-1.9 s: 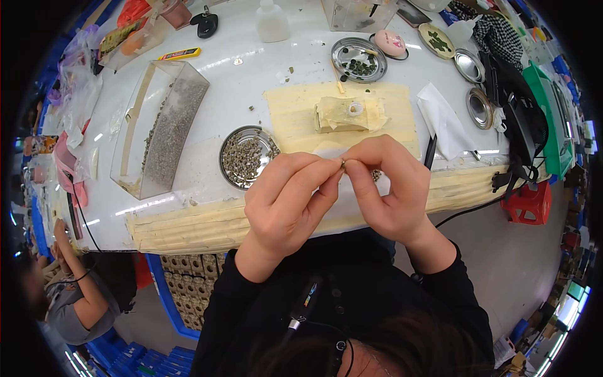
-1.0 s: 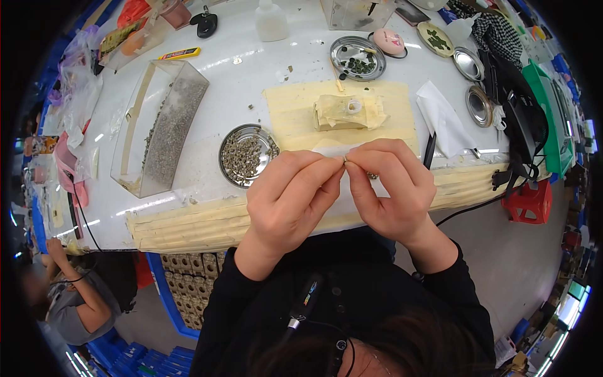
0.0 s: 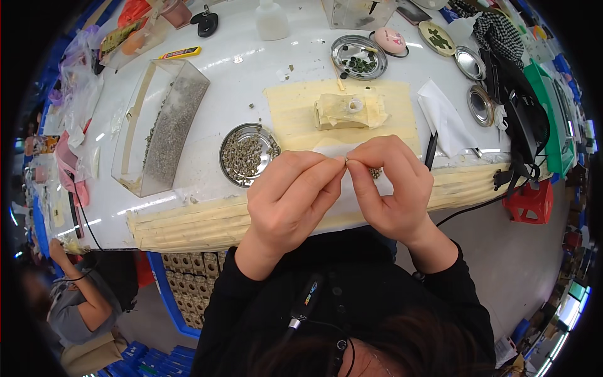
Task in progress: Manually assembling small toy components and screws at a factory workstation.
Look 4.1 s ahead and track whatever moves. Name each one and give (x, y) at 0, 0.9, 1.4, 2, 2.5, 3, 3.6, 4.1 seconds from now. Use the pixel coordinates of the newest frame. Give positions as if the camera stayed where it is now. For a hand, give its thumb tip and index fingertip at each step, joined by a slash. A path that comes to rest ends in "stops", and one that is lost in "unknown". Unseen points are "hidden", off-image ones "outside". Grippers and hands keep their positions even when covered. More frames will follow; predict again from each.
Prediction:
tiny metal component: (346, 160) (349, 164) (348, 164) (351, 173) (352, 174) (350, 171) (347, 171) (328, 159)
left hand: (331, 169)/(336, 160) (332, 171)/(337, 163) (331, 171)/(335, 161) (337, 177)/(340, 165) (338, 179)/(341, 168) (337, 179)/(339, 166) (334, 177)/(338, 162) (320, 168)/(317, 153)
right hand: (351, 162)/(356, 163) (350, 167)/(357, 165) (353, 162)/(361, 162) (355, 164)/(348, 172) (356, 165)/(347, 173) (358, 167)/(350, 173) (352, 168)/(348, 171) (362, 112)/(367, 101)

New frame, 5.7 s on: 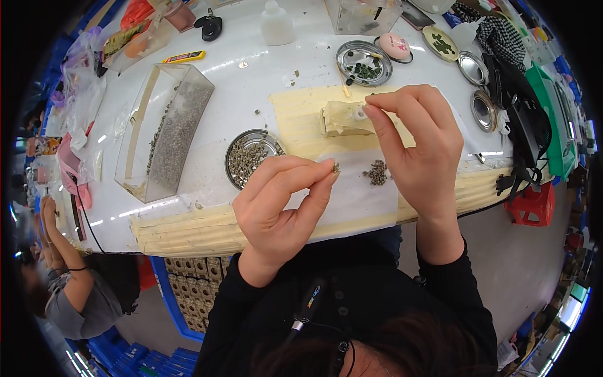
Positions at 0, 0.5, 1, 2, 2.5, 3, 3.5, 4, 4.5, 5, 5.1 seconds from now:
tiny metal component: (336, 168) (335, 166) (335, 164) (338, 167) (338, 167) (335, 166) (339, 167) (338, 172) (346, 176) (344, 169) (344, 170)
needle applicator with tan handle: hidden hidden hidden (371, 154) (377, 129) (382, 107) (371, 110) stops
right hand: (372, 111)/(380, 107) (373, 112)/(379, 109) (370, 114)/(377, 111) (384, 149)/(375, 138) unknown

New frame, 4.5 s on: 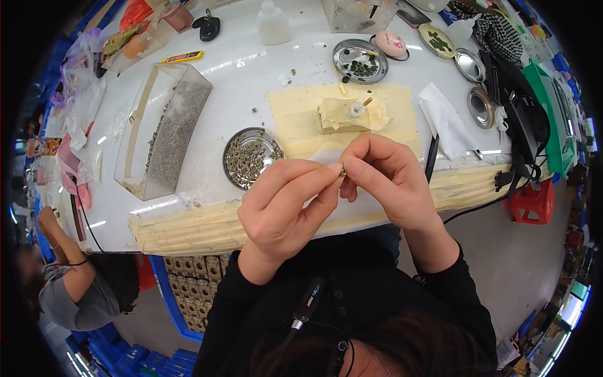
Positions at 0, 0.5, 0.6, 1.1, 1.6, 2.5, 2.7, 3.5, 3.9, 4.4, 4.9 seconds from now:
right hand: (347, 164)/(343, 173) (346, 166)/(346, 164) (349, 163)/(345, 166) (350, 161)/(342, 170) (346, 163)/(352, 157) (354, 161)/(341, 174) (347, 166)/(347, 164) (348, 162)/(350, 162) (356, 160)/(340, 175) (344, 170)/(349, 166) (353, 168)/(346, 169)

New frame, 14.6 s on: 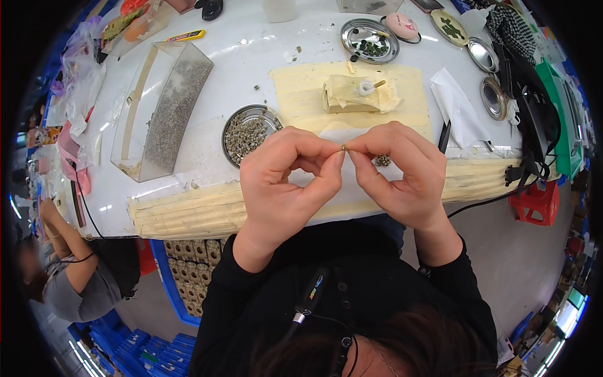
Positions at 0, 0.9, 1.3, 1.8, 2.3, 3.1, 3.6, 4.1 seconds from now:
tiny metal component: (344, 148) (348, 150) (346, 152) (335, 162) (327, 171) hidden hidden hidden
left hand: (337, 159)/(333, 153) (338, 155)/(339, 148) (336, 157)/(338, 152) (333, 151)/(333, 144) (265, 165)/(258, 151) (261, 173)/(260, 145) (315, 165)/(322, 146) (320, 162)/(326, 147)
right hand: (357, 152)/(356, 145) (351, 150)/(356, 141) (352, 152)/(353, 144) (357, 152)/(348, 136) (340, 174)/(348, 168) (373, 151)/(365, 139) (375, 150)/(365, 141) (360, 164)/(359, 146)

